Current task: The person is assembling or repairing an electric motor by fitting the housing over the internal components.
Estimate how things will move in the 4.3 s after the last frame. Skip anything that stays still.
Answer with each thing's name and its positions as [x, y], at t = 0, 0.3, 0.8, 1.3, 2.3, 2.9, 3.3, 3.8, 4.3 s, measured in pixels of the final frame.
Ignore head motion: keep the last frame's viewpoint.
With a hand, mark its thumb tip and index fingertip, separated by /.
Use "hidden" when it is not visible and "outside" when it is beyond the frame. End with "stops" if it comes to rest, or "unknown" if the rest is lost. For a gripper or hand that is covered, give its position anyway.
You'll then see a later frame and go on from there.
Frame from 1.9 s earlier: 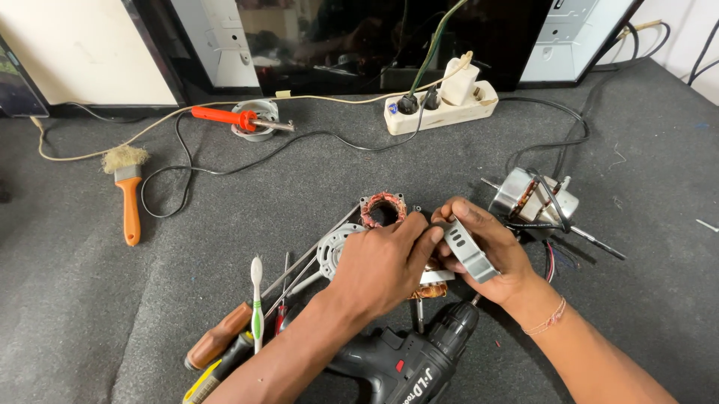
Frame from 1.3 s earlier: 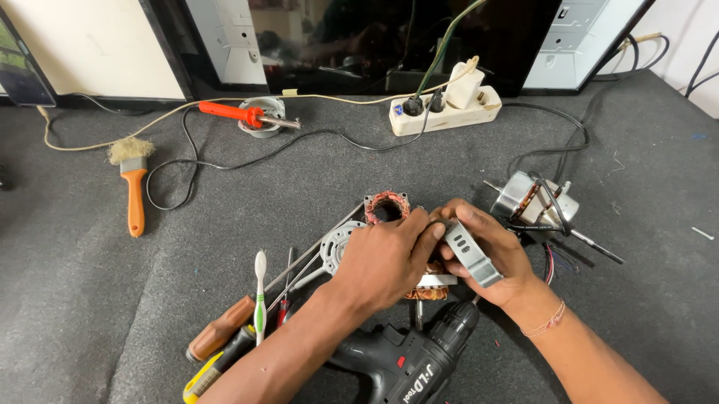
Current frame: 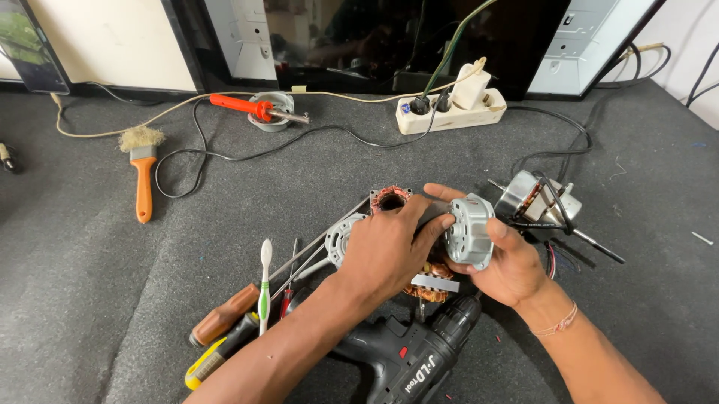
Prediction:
silver motor end cover: [470, 231] [476, 216] [471, 214] [472, 215] [473, 215] [470, 217] [474, 218] stops
small dark piece of sandpaper: [436, 213] [437, 219] [443, 213] [448, 217] [449, 220] [445, 218] [450, 224] [441, 216] [443, 216]
left hand: [444, 221]/[423, 219] [451, 228]/[422, 228] [437, 218]/[424, 225] [446, 225]/[429, 226] [439, 222]/[425, 234] [438, 220]/[421, 233] [443, 227]/[426, 234] [434, 219]/[419, 232] [437, 219]/[418, 233]
right hand: [502, 222]/[437, 192] [508, 185]/[438, 178] [503, 178]/[443, 168] [505, 182]/[448, 171] [502, 193]/[452, 169] [487, 207]/[458, 175] [500, 201]/[455, 173] [510, 189]/[457, 167] [510, 189]/[457, 166]

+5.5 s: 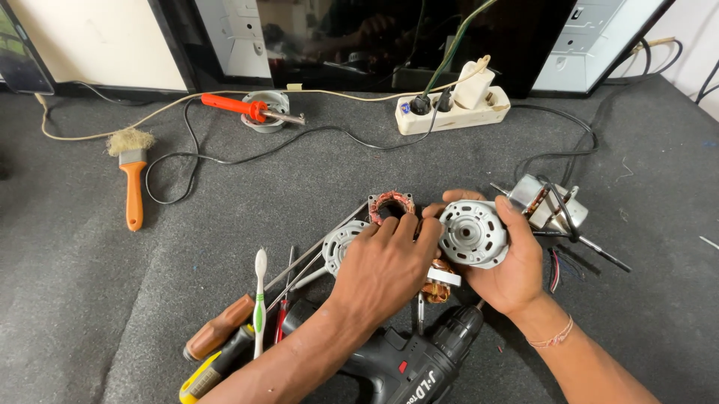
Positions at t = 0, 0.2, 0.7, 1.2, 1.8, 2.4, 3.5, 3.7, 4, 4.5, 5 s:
silver motor end cover: [473, 233] [472, 238] [470, 236] [467, 237] [470, 234] [478, 227] [478, 229] [478, 228] [478, 229] [482, 222] [480, 219]
small dark piece of sandpaper: hidden hidden hidden [438, 218] [438, 219] [446, 232] [446, 233] [445, 232] [444, 231] hidden hidden
left hand: [428, 229]/[420, 230] [428, 229]/[420, 230] [428, 227]/[418, 232] [428, 227]/[419, 230] [433, 226]/[415, 235] [440, 234]/[424, 249] [441, 238]/[424, 249] [440, 238]/[424, 248] [440, 235]/[423, 248] [450, 248]/[439, 253] [446, 239]/[430, 250]
right hand: [508, 198]/[450, 189] [506, 199]/[450, 191] [501, 203]/[450, 195] [490, 211]/[447, 196] [496, 207]/[446, 191] [510, 196]/[458, 186] [510, 199]/[461, 187] [509, 198]/[461, 185] [509, 199]/[460, 185] [514, 194]/[468, 182] [516, 186]/[461, 184]

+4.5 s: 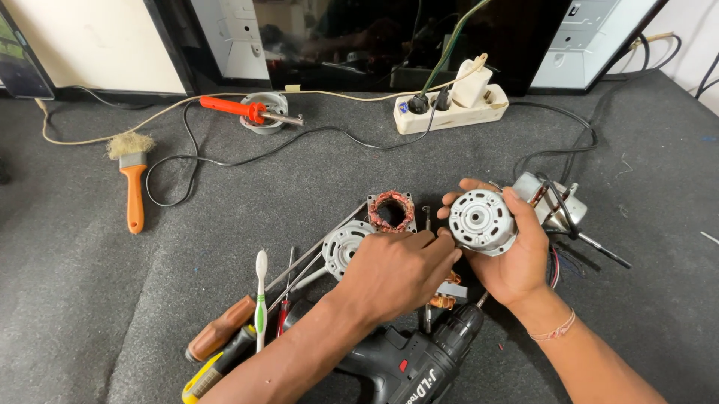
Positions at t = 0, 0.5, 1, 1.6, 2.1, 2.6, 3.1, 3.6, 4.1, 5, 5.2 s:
left hand: [450, 247]/[439, 252] [447, 239]/[430, 250] [441, 238]/[429, 234] [448, 243]/[431, 256] [445, 238]/[430, 252] [448, 245]/[433, 256] [440, 248]/[433, 245] [426, 241]/[432, 241] [427, 249]/[439, 246] [441, 258]/[437, 237] [436, 254]/[437, 234]
right hand: [513, 193]/[468, 182] [515, 185]/[461, 183] [513, 183]/[453, 187] [515, 185]/[456, 184] [513, 186]/[458, 184] [513, 187]/[456, 184] [513, 187]/[458, 185] [508, 188]/[457, 187] [507, 186]/[456, 188] [499, 192]/[455, 195] [500, 192]/[456, 196]

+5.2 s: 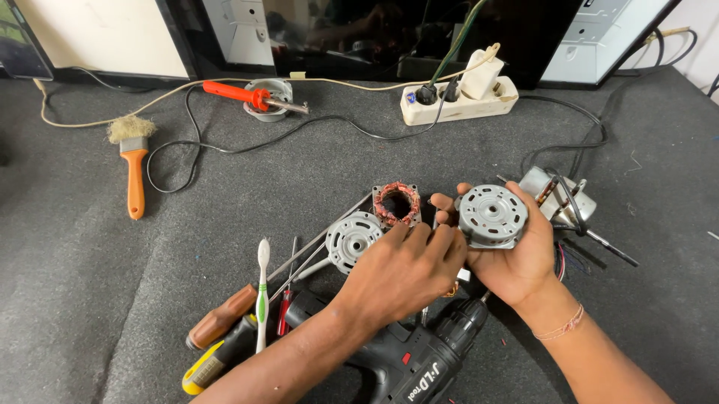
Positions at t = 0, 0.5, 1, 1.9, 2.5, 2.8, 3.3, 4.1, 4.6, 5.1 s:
left hand: [443, 248]/[445, 228] [441, 249]/[442, 232] [443, 248]/[441, 236] [440, 246]/[444, 223] [439, 247]/[444, 224] [432, 240]/[439, 212] [436, 241]/[442, 220] [435, 243]/[444, 215] [442, 252]/[442, 236] [437, 242]/[440, 222]

